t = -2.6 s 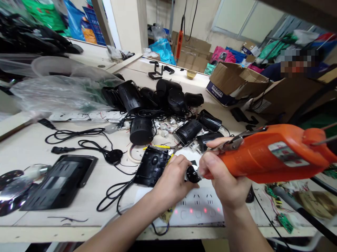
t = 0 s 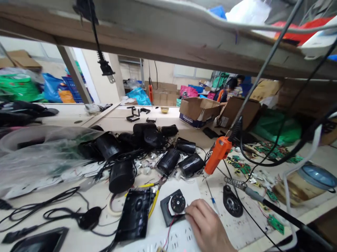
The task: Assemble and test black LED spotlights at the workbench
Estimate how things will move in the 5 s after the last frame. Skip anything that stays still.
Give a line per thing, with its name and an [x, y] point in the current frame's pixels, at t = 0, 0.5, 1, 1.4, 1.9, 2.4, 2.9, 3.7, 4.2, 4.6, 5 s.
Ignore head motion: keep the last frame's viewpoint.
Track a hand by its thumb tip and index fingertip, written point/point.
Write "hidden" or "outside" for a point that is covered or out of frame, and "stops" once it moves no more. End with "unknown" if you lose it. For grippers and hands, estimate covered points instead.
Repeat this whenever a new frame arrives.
black spotlight housing half: [135, 214] [135, 214] [135, 214] [133, 215] [131, 207] [136, 215] [126, 215] outside outside outside outside
LED and motor module with wired circuit board: [177, 204] [176, 200] [172, 199] [162, 206] [148, 223] [151, 203] [145, 196] [117, 227] [112, 247] [115, 251] outside
right hand: [192, 213]/[186, 215] [192, 206]/[183, 210] [185, 204]/[181, 209] [169, 210]/[172, 215] [165, 226]/[155, 232] [159, 204]/[163, 208] [146, 204]/[155, 207] [121, 231]/[136, 232] [117, 246]/[134, 241] [126, 248]/[137, 245] [127, 249]/[135, 248]

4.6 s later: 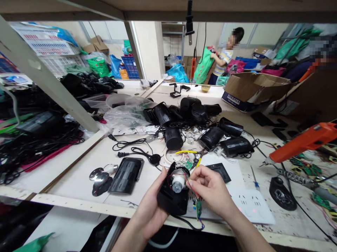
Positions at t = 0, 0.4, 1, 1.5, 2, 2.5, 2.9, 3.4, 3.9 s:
black spotlight housing half: [174, 191] [174, 192] [175, 193] [174, 189] [178, 191] [175, 188] [175, 195] [180, 196] [181, 196]
LED and motor module with wired circuit board: [179, 181] [178, 183] [178, 186] [178, 182] [180, 183] [179, 181] [179, 187] stops
black power cord with plug: [190, 224] [189, 225] [189, 227] [187, 224] [190, 227] [189, 222] [191, 225] [195, 224] [198, 221]
left hand: [169, 170]/[181, 174] [170, 170]/[182, 174] [172, 171]/[184, 178] [170, 169]/[183, 174] [172, 170]/[186, 175] [171, 171]/[182, 174] [175, 169]/[185, 180] [181, 173]/[188, 179] [181, 172]/[188, 176]
right hand: [186, 182]/[192, 184] [187, 183]/[191, 185] [186, 187]/[191, 188] [188, 181]/[190, 183] [189, 179]/[192, 184] [188, 178]/[188, 180] [189, 180]/[181, 183] [193, 181]/[185, 182] [194, 181]/[186, 183]

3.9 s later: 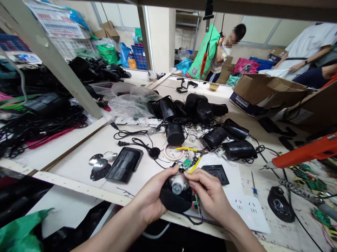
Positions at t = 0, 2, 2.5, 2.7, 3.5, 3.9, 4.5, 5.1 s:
black spotlight housing half: [176, 193] [59, 196] [149, 213] outside outside outside outside outside
LED and motor module with wired circuit board: [178, 183] [77, 176] [160, 199] outside outside outside outside outside
black power cord with plug: [191, 220] [165, 176] outside hidden [293, 244] [280, 238] [273, 238] [270, 236]
left hand: [179, 169]/[186, 174] [47, 166]/[78, 151] [173, 198]/[176, 191] outside [244, 230]/[253, 246] [244, 241]/outside [249, 244]/outside outside
right hand: [191, 180]/[183, 181] [196, 161]/[192, 162] [331, 235]/[327, 219] unknown

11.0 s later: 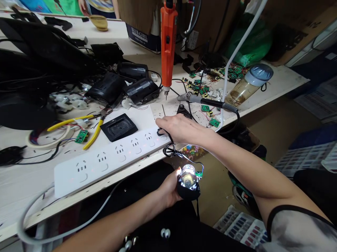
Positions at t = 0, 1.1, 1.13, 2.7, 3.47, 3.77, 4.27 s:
LED and motor module with wired circuit board: [188, 178] [187, 178] [187, 178] [183, 177] [183, 177] [183, 176] [180, 177]
right hand: [161, 130]/[161, 130] [163, 130]/[163, 130] [163, 130]/[163, 130] [164, 131]/[165, 131] stops

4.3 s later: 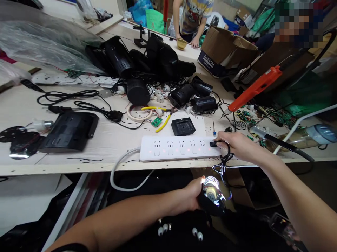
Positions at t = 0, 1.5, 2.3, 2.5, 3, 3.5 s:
black spotlight housing half: [212, 198] [139, 117] [108, 115] [118, 115] [119, 109] [126, 104]
LED and motor module with wired circuit board: [211, 191] [140, 112] [108, 110] [117, 111] [118, 108] [126, 104]
black power cord with plug: [224, 157] hidden [176, 116] [175, 107] [151, 112] [152, 117]
left hand: [204, 177]/[216, 188] [125, 96]/[140, 100] [92, 103]/[103, 100] [103, 102]/[116, 104] [96, 100]/[120, 102] [113, 96]/[127, 101]

